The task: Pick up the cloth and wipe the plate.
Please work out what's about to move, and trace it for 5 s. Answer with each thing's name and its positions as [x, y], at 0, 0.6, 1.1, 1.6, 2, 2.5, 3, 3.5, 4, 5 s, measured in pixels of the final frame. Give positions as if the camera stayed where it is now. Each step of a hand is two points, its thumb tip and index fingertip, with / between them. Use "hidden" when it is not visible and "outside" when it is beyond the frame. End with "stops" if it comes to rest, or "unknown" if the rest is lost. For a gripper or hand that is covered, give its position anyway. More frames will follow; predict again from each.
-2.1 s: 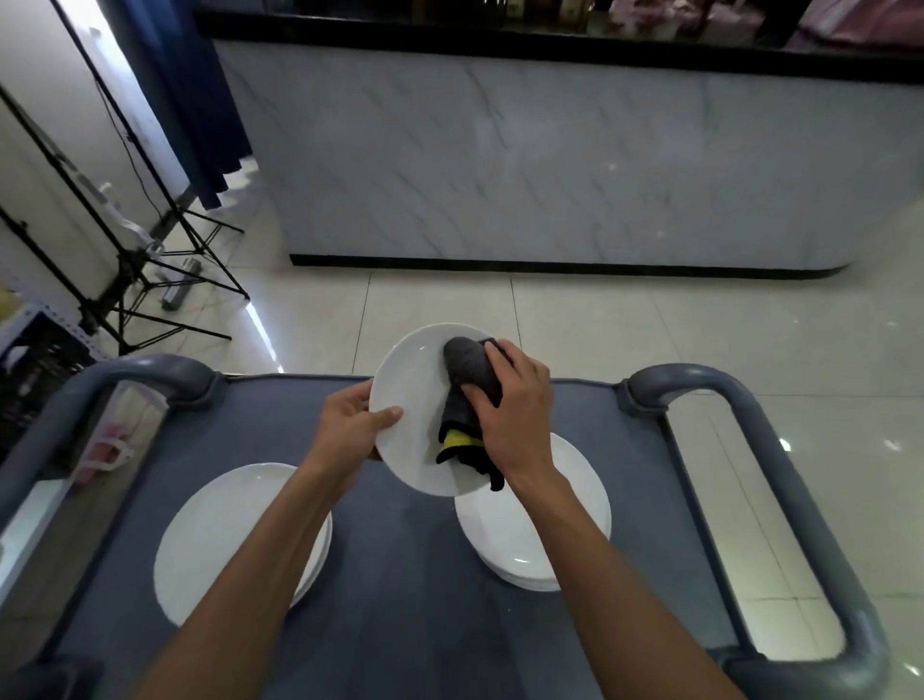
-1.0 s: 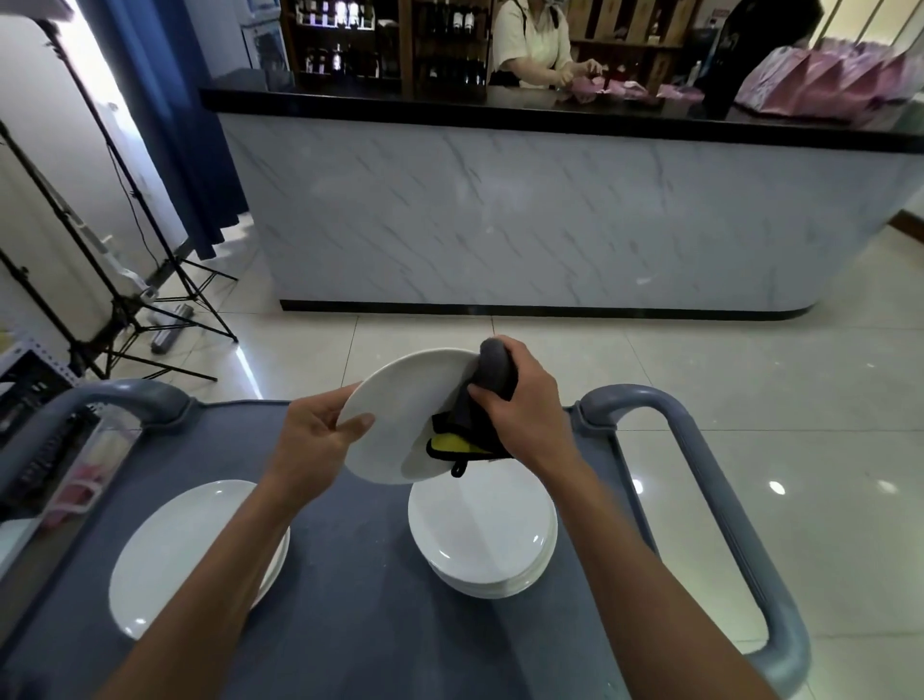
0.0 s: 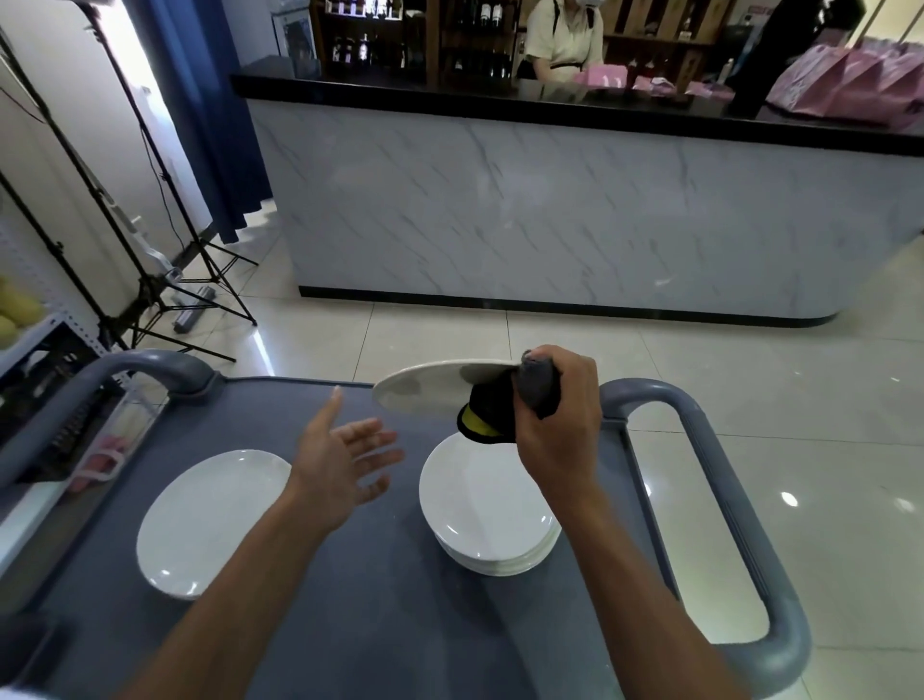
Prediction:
dark grey and yellow cloth: [502, 401] [501, 451] [492, 450] [466, 445] [456, 425] [395, 388] [404, 363] [343, 383] [239, 386] [348, 374]
white round plate: [448, 390] [441, 412] [440, 404] [450, 418] [447, 427] [387, 412] [321, 353] [275, 333] [257, 326] [256, 368]
left hand: [346, 392]/[388, 426] [389, 411]/[409, 406] [398, 419]/[403, 398] [414, 430]/[416, 412] [423, 431]/[431, 408] [373, 409]/[379, 387] [299, 363]/[305, 343] [249, 345]/[256, 326] [232, 343]/[241, 329] [235, 376]/[252, 355]
right hand: [522, 375]/[532, 359] [517, 421]/[519, 395] [488, 439]/[496, 391] [471, 446]/[476, 401] [471, 412]/[472, 372] [403, 360]/[400, 323] [420, 321]/[415, 301] [359, 356]/[362, 327] [250, 389]/[248, 353] [362, 341]/[367, 306]

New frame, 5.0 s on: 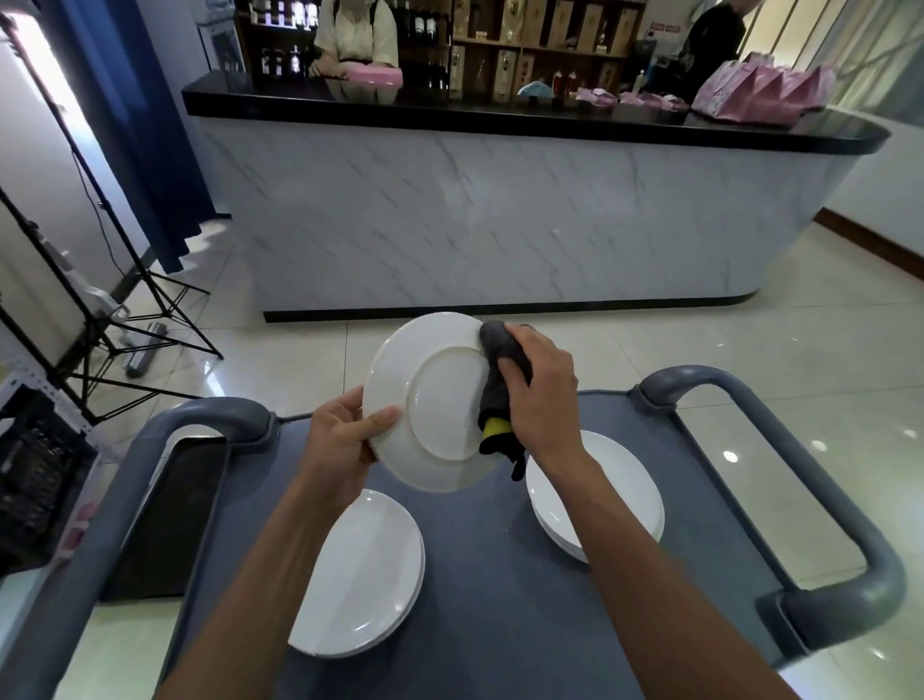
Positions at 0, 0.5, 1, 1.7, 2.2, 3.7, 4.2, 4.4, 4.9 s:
dark grey and yellow cloth: [497, 395] [453, 390] [552, 401] [690, 458] [718, 493] [656, 512] [488, 521] [417, 537] [335, 571]
white round plate: [437, 401] [440, 411] [514, 410] [596, 434] [605, 468] [599, 491] stops
left hand: [400, 412]/[402, 389] [417, 412]/[422, 395] [505, 408]/[510, 402] [594, 466]/[617, 457] [603, 512]/[629, 501] [583, 534]/[582, 537] [410, 558]/[413, 544] [334, 564]/[333, 545] [280, 582]/[261, 575]
right hand: [509, 361]/[506, 327] [459, 376]/[456, 333] [569, 388]/[567, 344] [703, 441]/[703, 400] [728, 474]/[726, 435] [669, 497]/[654, 457] [498, 497]/[477, 458] [427, 513]/[404, 476] [338, 542]/[314, 516]

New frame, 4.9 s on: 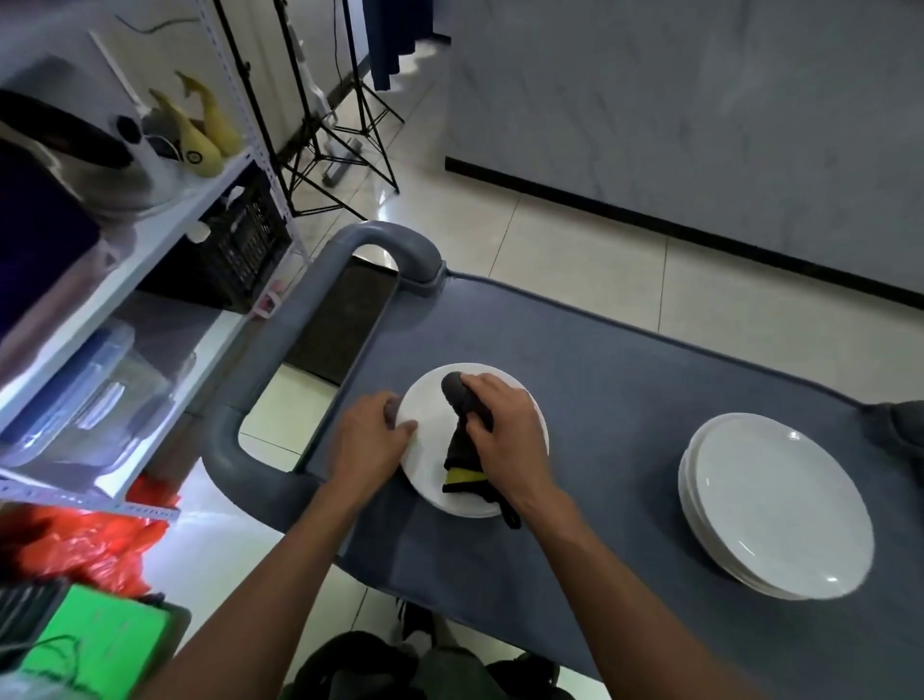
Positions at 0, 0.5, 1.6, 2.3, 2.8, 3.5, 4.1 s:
dark grey and yellow cloth: [465, 440] [446, 427] [466, 412] [579, 339] [647, 352] [552, 361] [592, 365]
white round plate: [472, 437] [472, 437] [495, 422] [549, 386] [579, 337] [583, 303] [589, 307]
left hand: [412, 423]/[399, 408] [417, 423]/[400, 416] [443, 415]/[461, 386] [502, 382]/[514, 344] [526, 344]/[533, 306] [520, 317]/[524, 282] [526, 318]/[535, 282]
right hand: [476, 416]/[461, 382] [450, 437]/[452, 396] [478, 425]/[472, 383] [597, 347]/[598, 303] [669, 362]/[677, 319] [569, 388]/[569, 336] [609, 391]/[608, 343]

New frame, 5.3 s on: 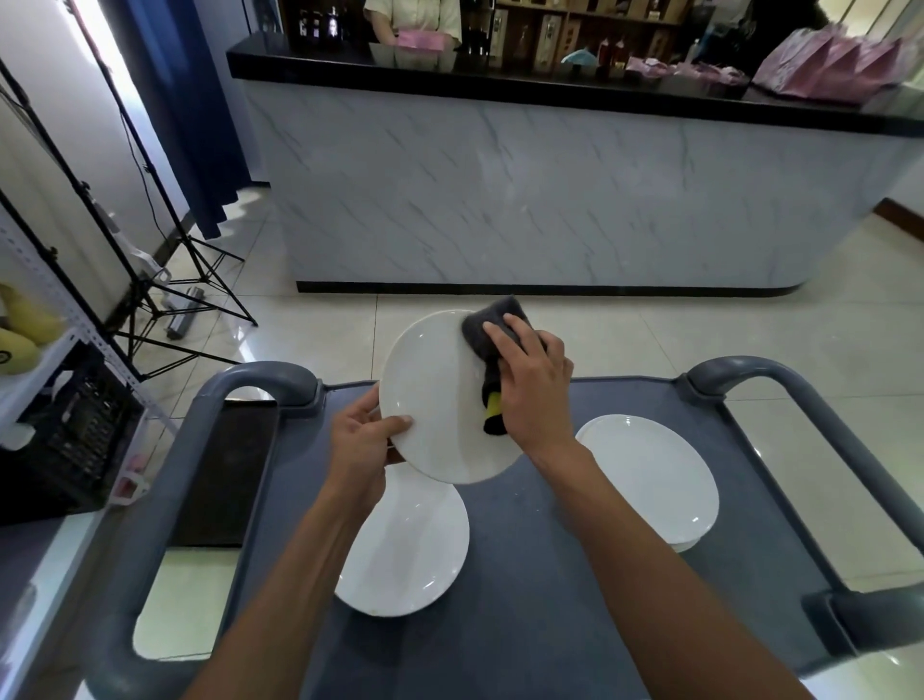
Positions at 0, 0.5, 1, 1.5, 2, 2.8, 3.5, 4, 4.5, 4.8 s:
dark grey and yellow cloth: [492, 358] [466, 414] [457, 417] [511, 387] [504, 378] [514, 393] [523, 406] [531, 423] [541, 456] [547, 454]
white round plate: [455, 395] [443, 378] [426, 375] [447, 397] [454, 413] [445, 406] [456, 409] [457, 415] [462, 441] [455, 415]
left hand: [410, 423]/[410, 382] [400, 412]/[395, 374] [384, 409]/[375, 371] [405, 425]/[403, 387] [406, 432]/[412, 391] [395, 422]/[400, 375] [396, 426]/[408, 406] [395, 396]/[432, 449] [415, 431]/[430, 433] [403, 425]/[417, 418]
right hand: [510, 360]/[493, 325] [485, 437]/[470, 394] [476, 445]/[462, 395] [524, 393]/[524, 351] [517, 370]/[519, 325] [499, 375]/[513, 333] [521, 384]/[534, 372] [533, 402]/[542, 392] [542, 445]/[547, 424] [570, 446]/[553, 413]

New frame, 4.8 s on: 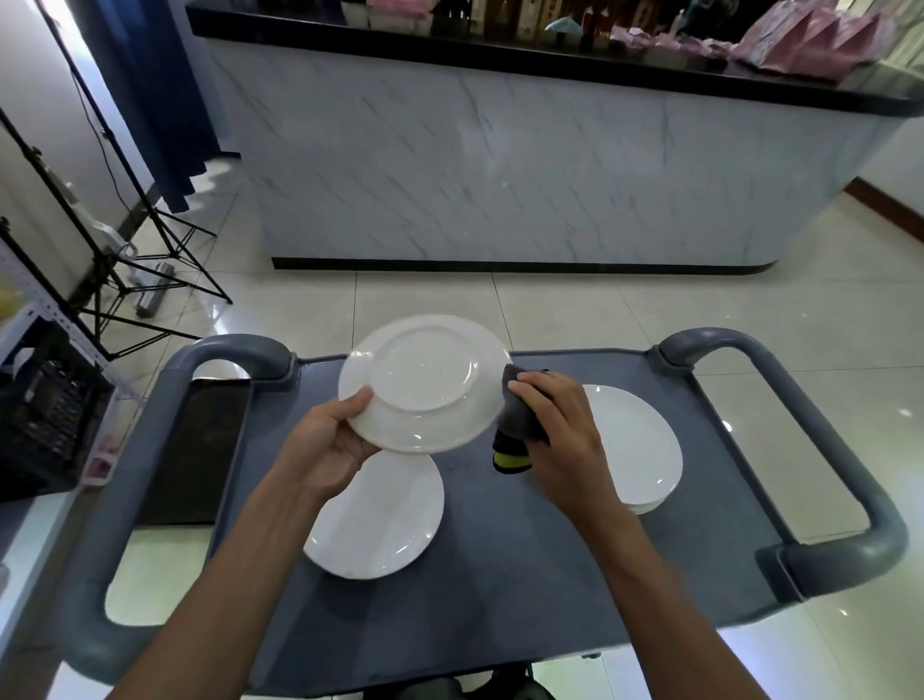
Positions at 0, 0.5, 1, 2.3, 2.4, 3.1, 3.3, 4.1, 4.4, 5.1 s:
dark grey and yellow cloth: [515, 419] [457, 414] [443, 406] [480, 362] [483, 366] [390, 378] [432, 370] [485, 347] [435, 340] [505, 368]
white round plate: [426, 382] [420, 378] [427, 382] [415, 358] [408, 346] [399, 306] [393, 312] [429, 364] [427, 375] [465, 376]
left hand: [374, 393]/[389, 386] [382, 393]/[387, 383] [393, 397]/[397, 383] [380, 376]/[384, 365] [372, 368]/[375, 352] [352, 334]/[360, 322] [346, 338]/[352, 321] [390, 381]/[398, 366] [397, 384]/[405, 371] [436, 387]/[443, 373]
right hand: [538, 410]/[522, 379] [457, 417]/[463, 368] [456, 414]/[449, 381] [493, 322]/[488, 293] [496, 330]/[491, 300] [401, 389]/[394, 355] [445, 377]/[440, 340] [496, 308]/[501, 273] [441, 320]/[434, 279] [519, 340]/[514, 300]

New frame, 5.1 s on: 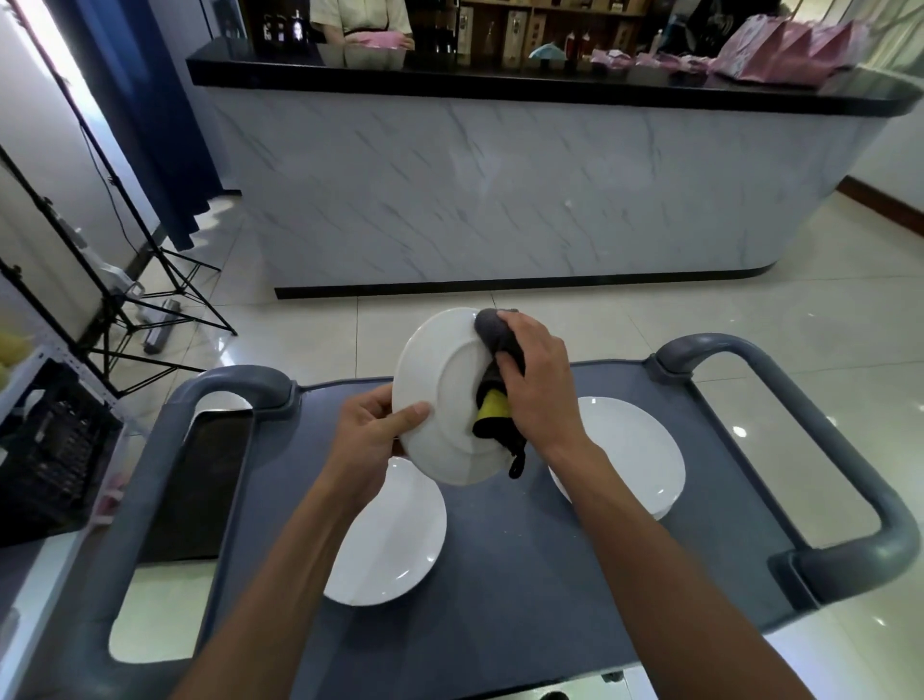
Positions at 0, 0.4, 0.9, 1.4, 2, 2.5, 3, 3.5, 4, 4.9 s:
dark grey and yellow cloth: [497, 385] [592, 396] [695, 405] [737, 441] [711, 466] [700, 487] [679, 478] [567, 479] [402, 512] [361, 526]
white round plate: [456, 395] [523, 384] [619, 375] [644, 416] [617, 449] [622, 455] stops
left hand: [429, 407]/[435, 393] [495, 386]/[501, 377] [600, 389]/[602, 404] [638, 449]/[654, 441] [610, 519]/[631, 490] [608, 530]/[627, 497] [629, 507]/[617, 513] [494, 503]/[494, 498] [324, 542]/[310, 527] [316, 538]/[298, 540]
right hand: [509, 357]/[502, 318] [607, 374]/[597, 338] [707, 383]/[705, 346] [746, 421]/[743, 384] [718, 448]/[707, 416] [705, 471]/[691, 439] [684, 460]/[668, 427] [568, 458]/[548, 423] [404, 490]/[376, 464] [363, 535]/[353, 496]

